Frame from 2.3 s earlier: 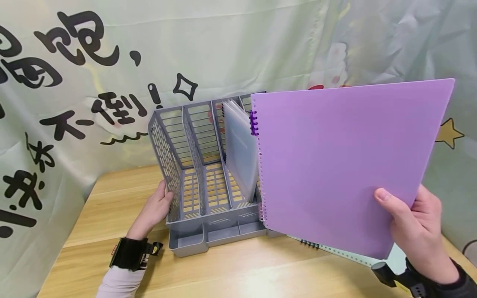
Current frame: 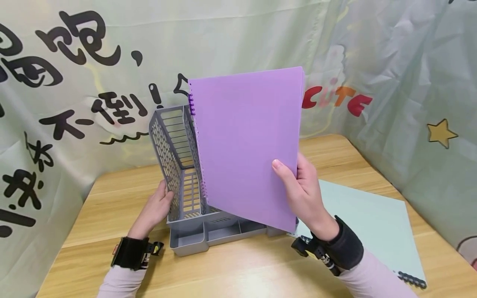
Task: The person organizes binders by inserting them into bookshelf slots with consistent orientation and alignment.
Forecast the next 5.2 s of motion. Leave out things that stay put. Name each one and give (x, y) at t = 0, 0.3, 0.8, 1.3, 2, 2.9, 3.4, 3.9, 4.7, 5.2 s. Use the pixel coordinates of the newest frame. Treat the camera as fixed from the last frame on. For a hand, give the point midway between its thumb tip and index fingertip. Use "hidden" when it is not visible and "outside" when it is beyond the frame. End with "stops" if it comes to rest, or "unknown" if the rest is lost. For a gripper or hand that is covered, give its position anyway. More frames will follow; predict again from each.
purple spiral binder: (248, 147) (240, 143) (229, 141) (218, 140) (205, 144) (201, 145) (208, 141) (216, 133) (214, 137) (210, 138)
right hand: (279, 164) (266, 158) (247, 150) (234, 151) (219, 158) (217, 156) (223, 154) (229, 151) (228, 164) (222, 165)

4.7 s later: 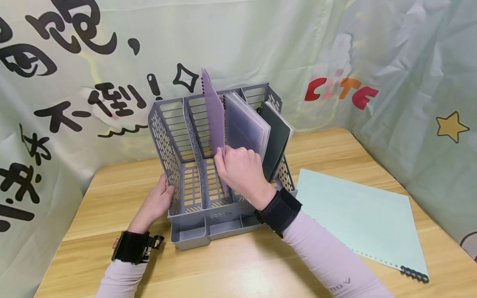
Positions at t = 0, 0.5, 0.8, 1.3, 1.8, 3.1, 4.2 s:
purple spiral binder: (216, 131) (212, 132) (213, 134) (216, 137) (217, 140) (220, 140) (220, 144)
right hand: (230, 159) (224, 160) (226, 163) (228, 169) (228, 172) (230, 172) (233, 180)

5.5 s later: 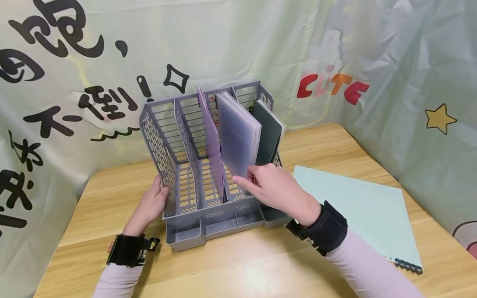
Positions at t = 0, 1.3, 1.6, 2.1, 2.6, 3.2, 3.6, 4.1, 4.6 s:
mint green spiral binder: (356, 213) (356, 213) (356, 213) (356, 213) (356, 213) (356, 213) (347, 212) (344, 211) (343, 211)
right hand: (250, 185) (296, 189) (307, 188) (326, 186) (339, 187) (346, 189) stops

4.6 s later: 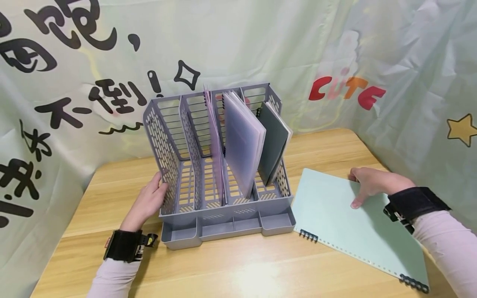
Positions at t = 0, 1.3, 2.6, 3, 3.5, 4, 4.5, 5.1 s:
mint green spiral binder: (356, 220) (354, 198) (336, 177) (337, 174) (337, 170) (341, 171) (343, 173) hidden
right hand: (357, 195) (367, 178) (370, 169) (369, 163) (366, 158) (363, 157) (367, 158) unknown

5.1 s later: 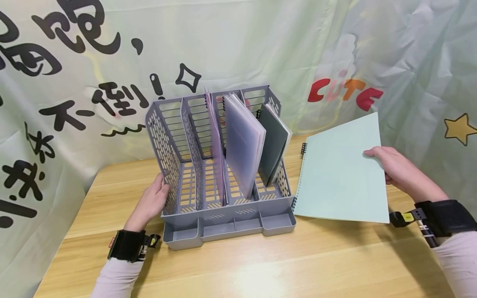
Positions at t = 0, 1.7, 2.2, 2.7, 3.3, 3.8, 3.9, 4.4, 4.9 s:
mint green spiral binder: hidden hidden (377, 162) (382, 160) (377, 158) (368, 150) (365, 150) (350, 154) (329, 159)

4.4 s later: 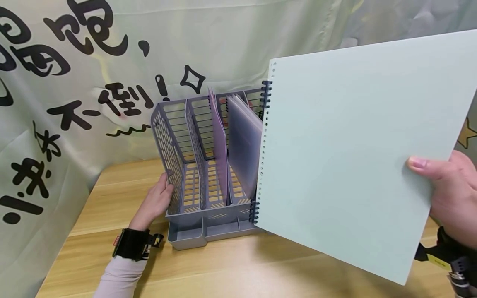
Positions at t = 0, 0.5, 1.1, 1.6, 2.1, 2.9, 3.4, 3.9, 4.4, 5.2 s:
mint green spiral binder: (352, 156) (331, 159) (307, 164) (290, 167) (272, 163) (258, 151) (251, 144) (243, 137) (235, 131) (216, 128)
right hand: (409, 157) (387, 173) (362, 178) (338, 178) (314, 178) (292, 175) (277, 167) (266, 164) (256, 159) (230, 157)

